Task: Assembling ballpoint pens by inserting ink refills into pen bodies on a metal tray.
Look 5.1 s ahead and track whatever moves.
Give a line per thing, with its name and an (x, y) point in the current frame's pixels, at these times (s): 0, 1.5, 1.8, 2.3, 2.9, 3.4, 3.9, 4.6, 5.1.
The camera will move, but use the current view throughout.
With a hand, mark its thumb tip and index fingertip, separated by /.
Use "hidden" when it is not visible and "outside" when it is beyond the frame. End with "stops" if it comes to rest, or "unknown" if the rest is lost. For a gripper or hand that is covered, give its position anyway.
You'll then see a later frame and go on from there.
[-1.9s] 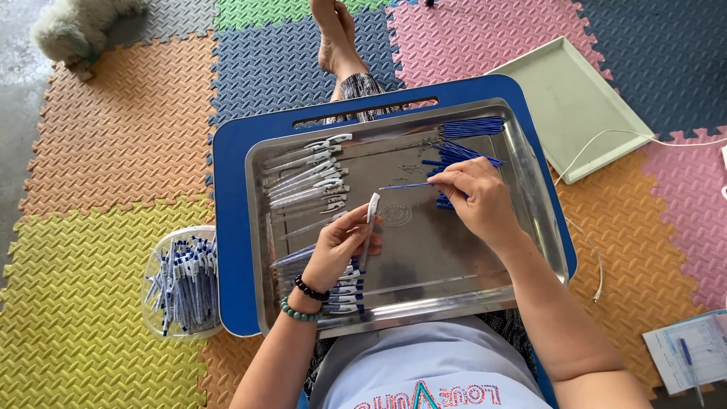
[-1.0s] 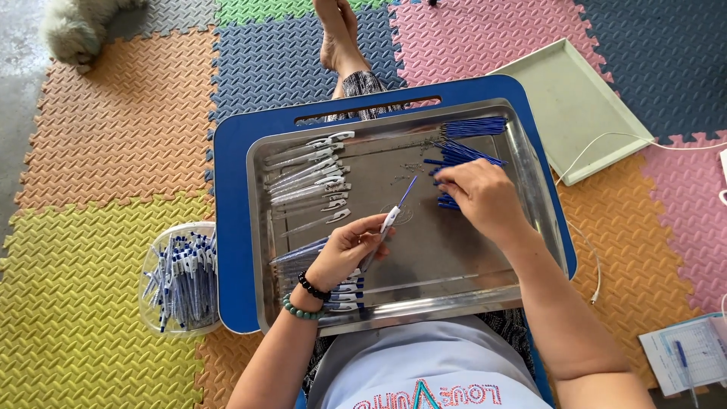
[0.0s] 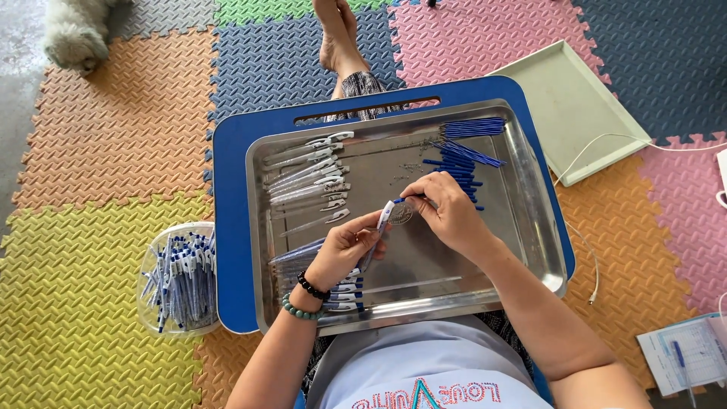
clear pen barrel with white clip: (378, 228) (383, 229) (383, 232) (380, 233) (383, 233) (337, 215) (315, 232) (320, 242) (320, 242)
blue pen plunger: (402, 200) (405, 204) (402, 207) hidden hidden (367, 200) (344, 223) hidden hidden
clear pen barrel with white clip: hidden hidden hidden hidden hidden hidden hidden (321, 186) (387, 218)
left hand: (375, 233)/(382, 211) (377, 237)/(385, 220) (377, 237)/(384, 223) (377, 238)/(383, 223) (379, 239)/(385, 224) (335, 219)/(348, 208) (310, 225)/(322, 224) (316, 197)/(324, 183) (387, 238)/(388, 225)
right hand: (408, 198)/(404, 198) (407, 195)/(403, 198) (403, 201)/(399, 204) (399, 201)/(399, 211) (399, 195)/(408, 218) (410, 173)/(411, 173) (391, 175)/(396, 171) (400, 193)/(399, 188) (404, 187)/(409, 180)

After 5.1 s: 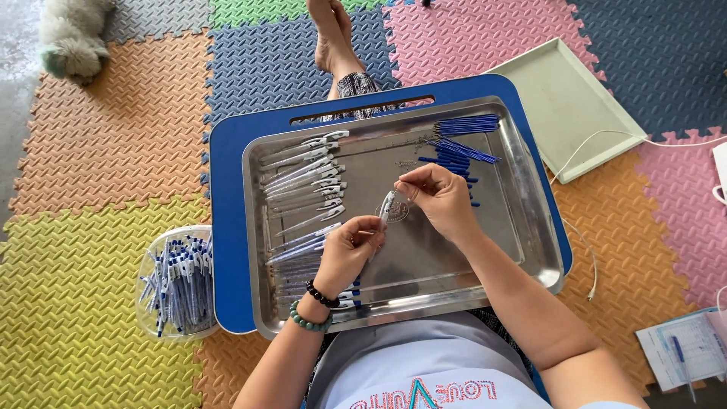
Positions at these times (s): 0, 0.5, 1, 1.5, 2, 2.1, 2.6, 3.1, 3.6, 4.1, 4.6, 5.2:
clear pen barrel with white clip: (381, 218) (388, 226) (393, 230) (392, 229) (385, 222) (383, 223) (380, 219) (383, 222) (389, 228) (383, 221) (391, 226) (401, 232)
small metal spring: (395, 187) (400, 197) (405, 201) hidden hidden hidden hidden hidden hidden hidden hidden hidden
blue ink refill: hidden hidden hidden hidden (462, 162) (461, 163) (445, 163) (421, 183) (403, 202) hidden hidden hidden
right hand: (397, 187)/(402, 180) (397, 200)/(402, 196) (409, 203)/(407, 201) (434, 175)/(429, 172) (468, 171)/(472, 167) (468, 171)/(474, 169) (460, 158)/(467, 156) (446, 166)/(438, 165) (432, 170)/(424, 169) (455, 187)/(456, 183) (421, 197)/(419, 197) (428, 191)/(427, 187)

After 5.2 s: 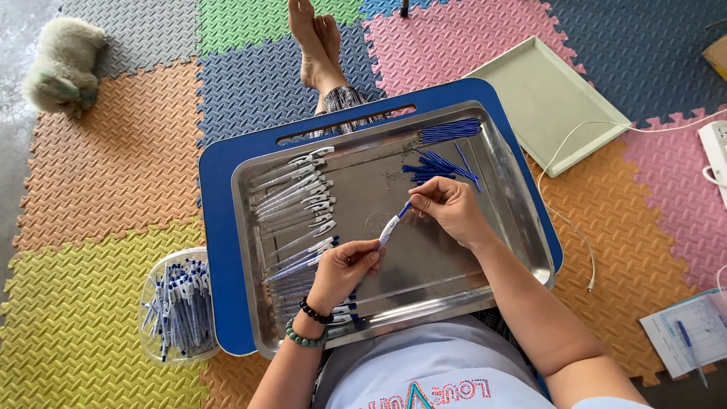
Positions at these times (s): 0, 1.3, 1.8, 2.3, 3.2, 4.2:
clear pen barrel with white clip: (382, 241) (379, 242) (303, 232) (296, 251) stops
blue pen plunger: (406, 208) (399, 216) (333, 215) (332, 229) hidden hidden
clear pen barrel with white clip: hidden (305, 238) (305, 234) (305, 231) (364, 223) (384, 237)
left hand: (375, 257)/(380, 244) (377, 254)/(379, 243) (294, 235)/(303, 224) (296, 246)/(302, 244) (359, 234)/(365, 219) (376, 247)/(383, 232)
right hand: (412, 197)/(411, 194) (399, 212)/(395, 212) (396, 204)/(394, 199) (397, 172)/(395, 178) (404, 199)/(402, 188) (406, 201)/(406, 199)

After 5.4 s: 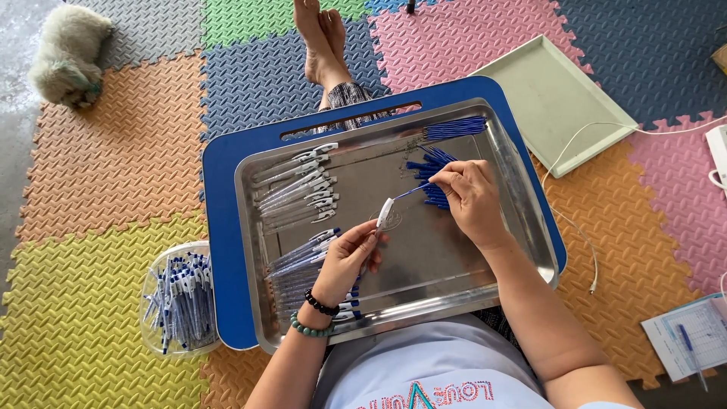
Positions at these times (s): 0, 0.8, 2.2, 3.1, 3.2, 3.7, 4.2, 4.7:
clear pen barrel with white clip: (379, 226) (380, 237) (386, 234) (376, 240) (375, 241) (361, 239) (360, 237) (369, 231)
blue ink refill: (416, 189) (394, 209) (400, 201) (436, 171) (435, 174) (431, 178) (429, 181) (426, 183)
left hand: (372, 237)/(380, 220) (375, 241)/(384, 229) (379, 244)/(388, 232) (371, 239)/(379, 222) (370, 236)/(378, 222) (358, 228)/(364, 223) (355, 225)/(360, 220) (366, 233)/(357, 206)
right hand: (435, 180)/(429, 181) (429, 202)/(431, 198) (410, 196)/(404, 192) (459, 155)/(456, 157) (450, 160)/(451, 162) (449, 163)/(448, 165) stops

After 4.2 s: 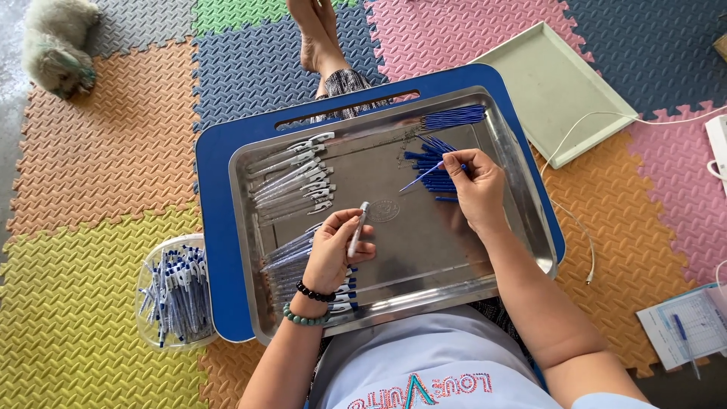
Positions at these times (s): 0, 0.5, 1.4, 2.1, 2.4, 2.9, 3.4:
clear pen barrel with white clip: (358, 229) (368, 224) (389, 235) (374, 225) (379, 229) (383, 233) (386, 235)
blue ink refill: (428, 173) (425, 175) (422, 191) hidden hidden hidden hidden
blue pen plunger: hidden hidden hidden (412, 188) (411, 191) (404, 201) (411, 199)
left hand: (353, 217)/(358, 213) (364, 226)/(355, 198) (383, 244)/(391, 229) (370, 231)/(373, 215) (377, 236)/(380, 222) (381, 242)/(387, 228) (381, 244)/(388, 230)
right hand: (445, 156)/(445, 159) (445, 157)/(444, 159) (446, 162)/(442, 163) (423, 189)/(407, 187) (414, 190)/(411, 190) (408, 199)/(406, 200) (409, 196)/(409, 185)

